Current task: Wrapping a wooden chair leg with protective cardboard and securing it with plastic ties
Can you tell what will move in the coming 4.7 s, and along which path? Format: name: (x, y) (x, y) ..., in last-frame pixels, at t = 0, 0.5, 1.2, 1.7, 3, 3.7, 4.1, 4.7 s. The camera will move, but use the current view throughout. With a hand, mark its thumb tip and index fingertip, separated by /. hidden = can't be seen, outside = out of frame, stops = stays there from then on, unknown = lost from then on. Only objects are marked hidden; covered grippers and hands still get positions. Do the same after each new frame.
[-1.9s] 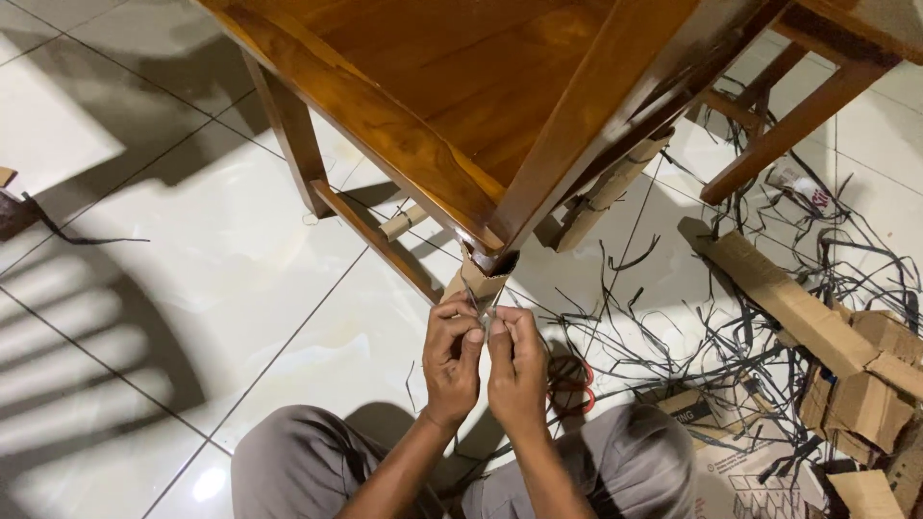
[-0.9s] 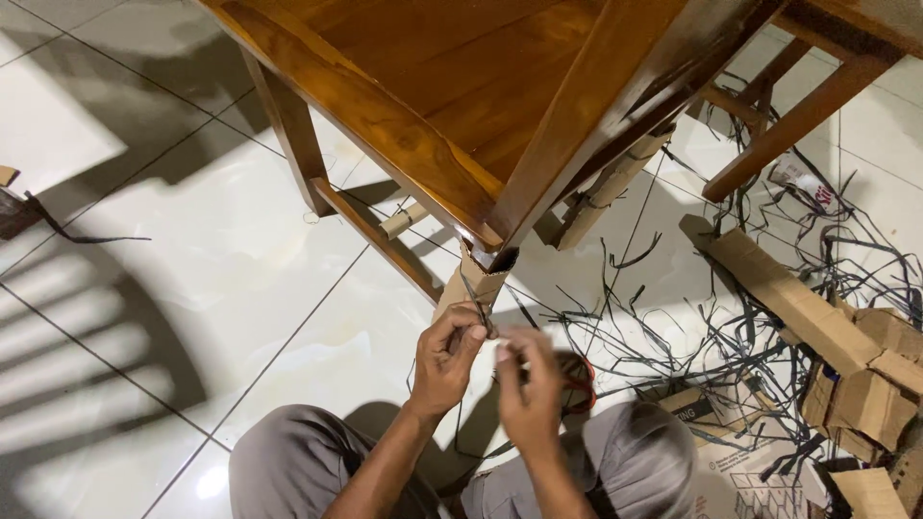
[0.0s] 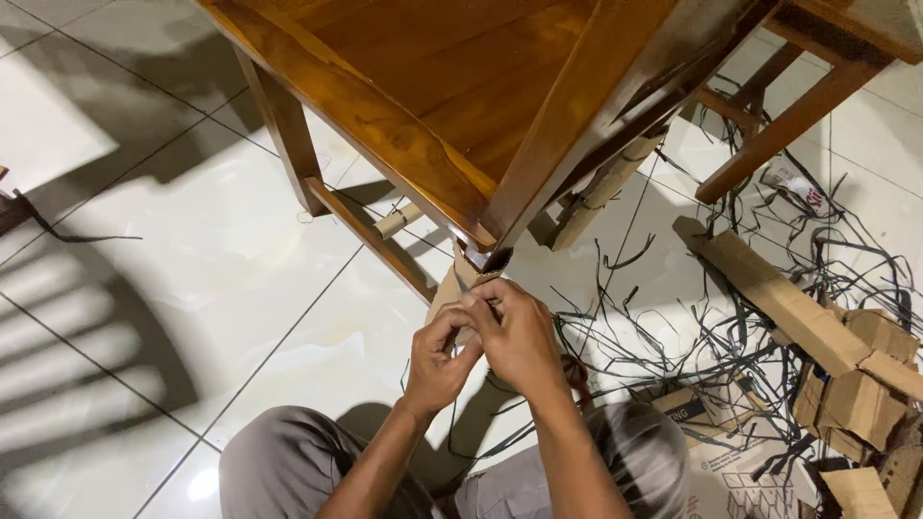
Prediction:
left hand: (488, 332)/(484, 330) (471, 311)/(470, 300) (464, 302)/(467, 297) (470, 302)/(467, 297) (454, 310)/(452, 292) (461, 291)/(464, 304) (462, 292)/(466, 294) (458, 295)/(464, 302)
right hand: (468, 300)/(467, 299) (497, 312)/(487, 329) (505, 346)/(503, 360) (485, 324)/(487, 319) (480, 306)/(482, 308) (479, 301)/(483, 299) (478, 295)/(470, 290) (484, 303)/(476, 307)

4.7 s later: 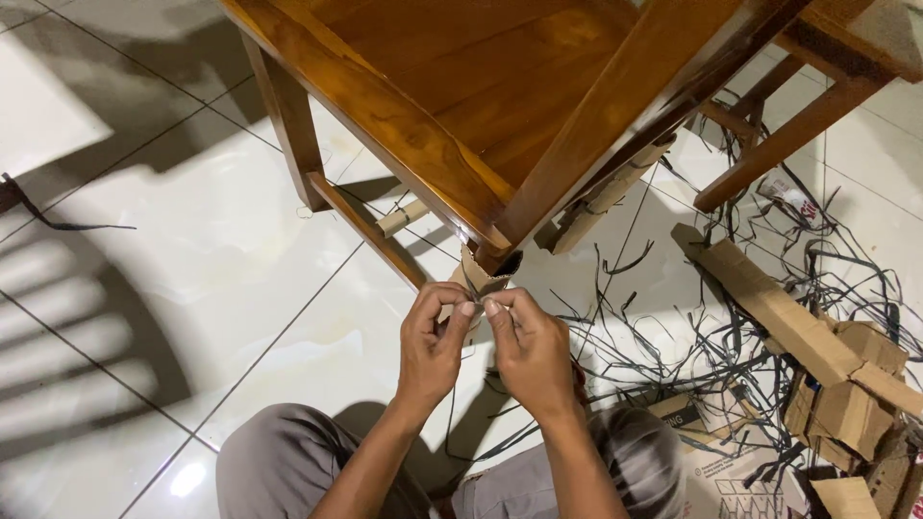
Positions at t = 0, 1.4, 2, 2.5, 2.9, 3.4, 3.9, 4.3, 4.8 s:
black plastic tie: (479, 298) (486, 286) (493, 287) (491, 286) (485, 287) (486, 283) (497, 288) stops
left hand: (468, 300)/(473, 306) (460, 270)/(470, 289) (474, 292)/(484, 308) (451, 267)/(459, 275) (449, 262)/(457, 272) (428, 275)/(444, 275) (490, 292)/(475, 293) (485, 290)/(457, 286) (487, 291)/(453, 286)
right hand: (494, 308)/(486, 312) (546, 244)/(540, 261) (547, 227)/(543, 254) (545, 238)/(545, 259) (574, 270)/(549, 295) (551, 254)/(539, 259) (551, 237)/(537, 259) (564, 306)/(534, 305) (506, 296)/(510, 291)

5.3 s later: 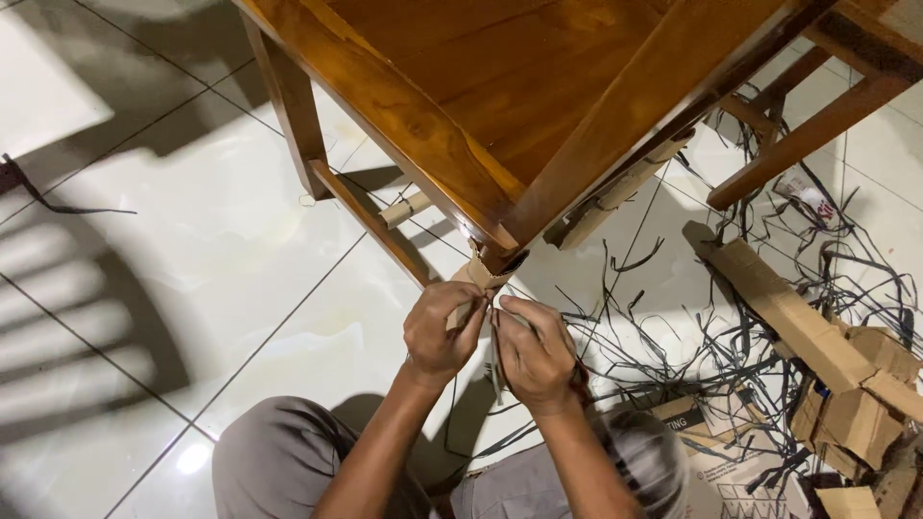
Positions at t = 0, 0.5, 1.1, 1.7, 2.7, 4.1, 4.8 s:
left hand: (488, 291)/(477, 296) (489, 296)/(476, 295) (488, 296)/(475, 299) (475, 301)/(470, 302) (453, 296)/(456, 298) (468, 277)/(463, 285) (484, 314)/(452, 277)
right hand: (493, 312)/(489, 317) (501, 308)/(494, 312) (497, 300)/(487, 295) (499, 307)/(488, 308) (530, 293)/(518, 296) (511, 326)/(493, 341) (500, 383)/(494, 391)

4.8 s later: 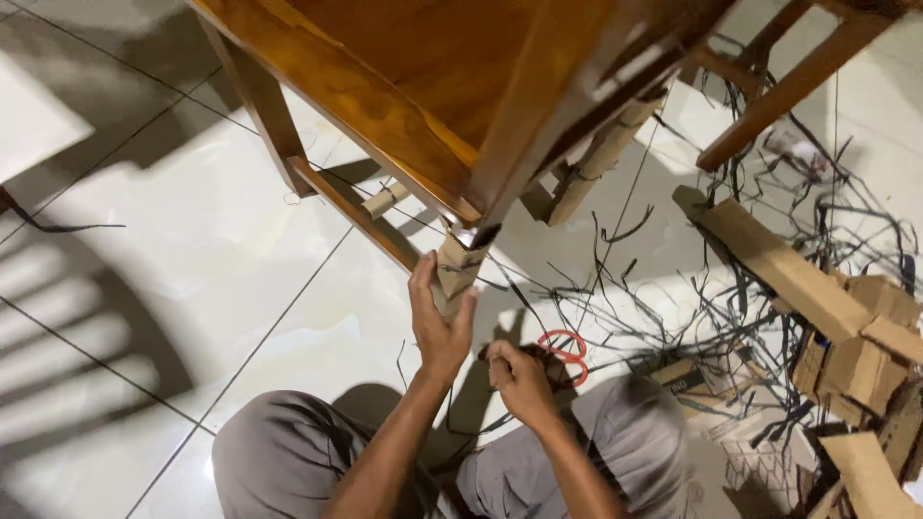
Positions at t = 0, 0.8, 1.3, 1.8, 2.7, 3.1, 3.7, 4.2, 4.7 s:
black plastic tie: hidden hidden hidden hidden hidden hidden (488, 434) (517, 366) (474, 335)
red-handled scissors: (557, 358) (535, 350) (536, 346) (528, 347) (549, 352) stops
left hand: (468, 290)/(432, 256) (500, 342)/(498, 341) (491, 345)/(494, 347) (440, 343)/(439, 342) (477, 341)/(437, 313) (467, 301)/(441, 265) (472, 287)/(446, 260) (474, 299)/(430, 257) (476, 333)/(485, 317)
right hand: (494, 358)/(489, 366) (533, 335)/(528, 336) (529, 331)/(526, 320) (530, 334)/(530, 327) (498, 341)/(490, 345) (490, 346)/(485, 351) (484, 419)/(491, 428) (514, 345)/(507, 334) (503, 326)/(487, 311)

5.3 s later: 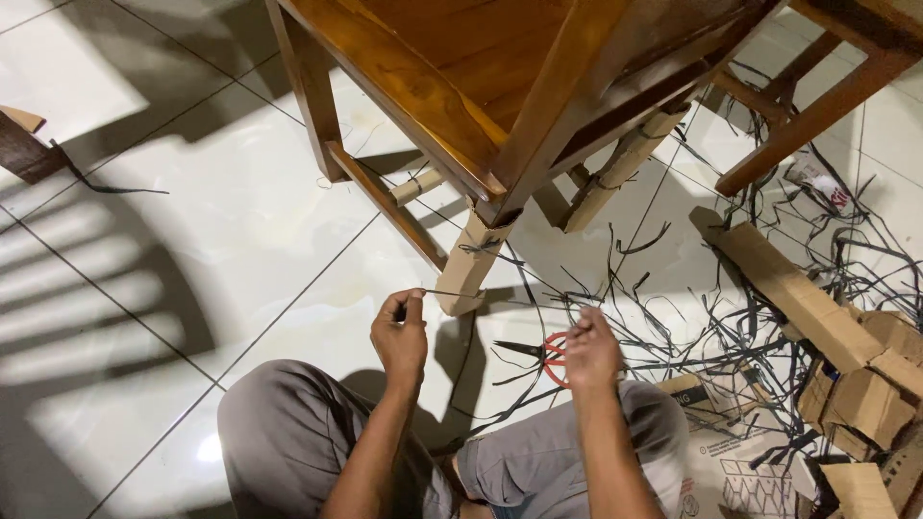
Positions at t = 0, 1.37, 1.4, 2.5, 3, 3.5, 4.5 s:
black plastic tie: (459, 294) (470, 259) (471, 259) (456, 298) (452, 304) (440, 304) (456, 302)
left hand: (416, 295)/(422, 293) (442, 238)/(461, 232) (443, 236)/(463, 232) (464, 294)/(459, 296) (457, 299)/(454, 302) (454, 311)/(455, 305) (447, 303)/(454, 312)
right hand: (593, 309)/(586, 309) (508, 231)/(509, 222) (509, 230)/(510, 221) (464, 314)/(455, 320) (463, 339)/(458, 332) (455, 292)/(453, 289) (466, 312)/(458, 304)

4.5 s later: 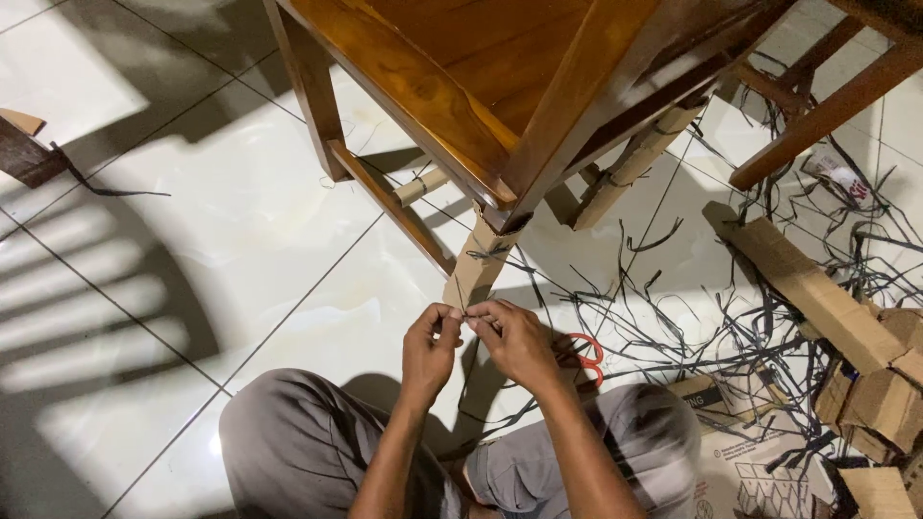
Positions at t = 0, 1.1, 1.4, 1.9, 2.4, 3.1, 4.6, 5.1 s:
black plastic tie: (463, 311) (464, 299) (467, 296) (468, 293) (464, 289) (456, 290) (465, 303) (464, 307)
left hand: (455, 313)/(461, 322) (423, 293)/(440, 281) (419, 289)/(434, 272) (429, 275)/(429, 262) (454, 283)/(453, 284) (449, 288)/(449, 286) (454, 294)/(456, 296) (443, 293)/(444, 296)
right hand: (473, 323)/(466, 314) (495, 324)/(491, 317) (519, 304)/(507, 293) (523, 285)/(520, 275) (525, 274)/(521, 268) (521, 275)/(520, 270) (484, 320)/(475, 314) (489, 336)/(475, 339)

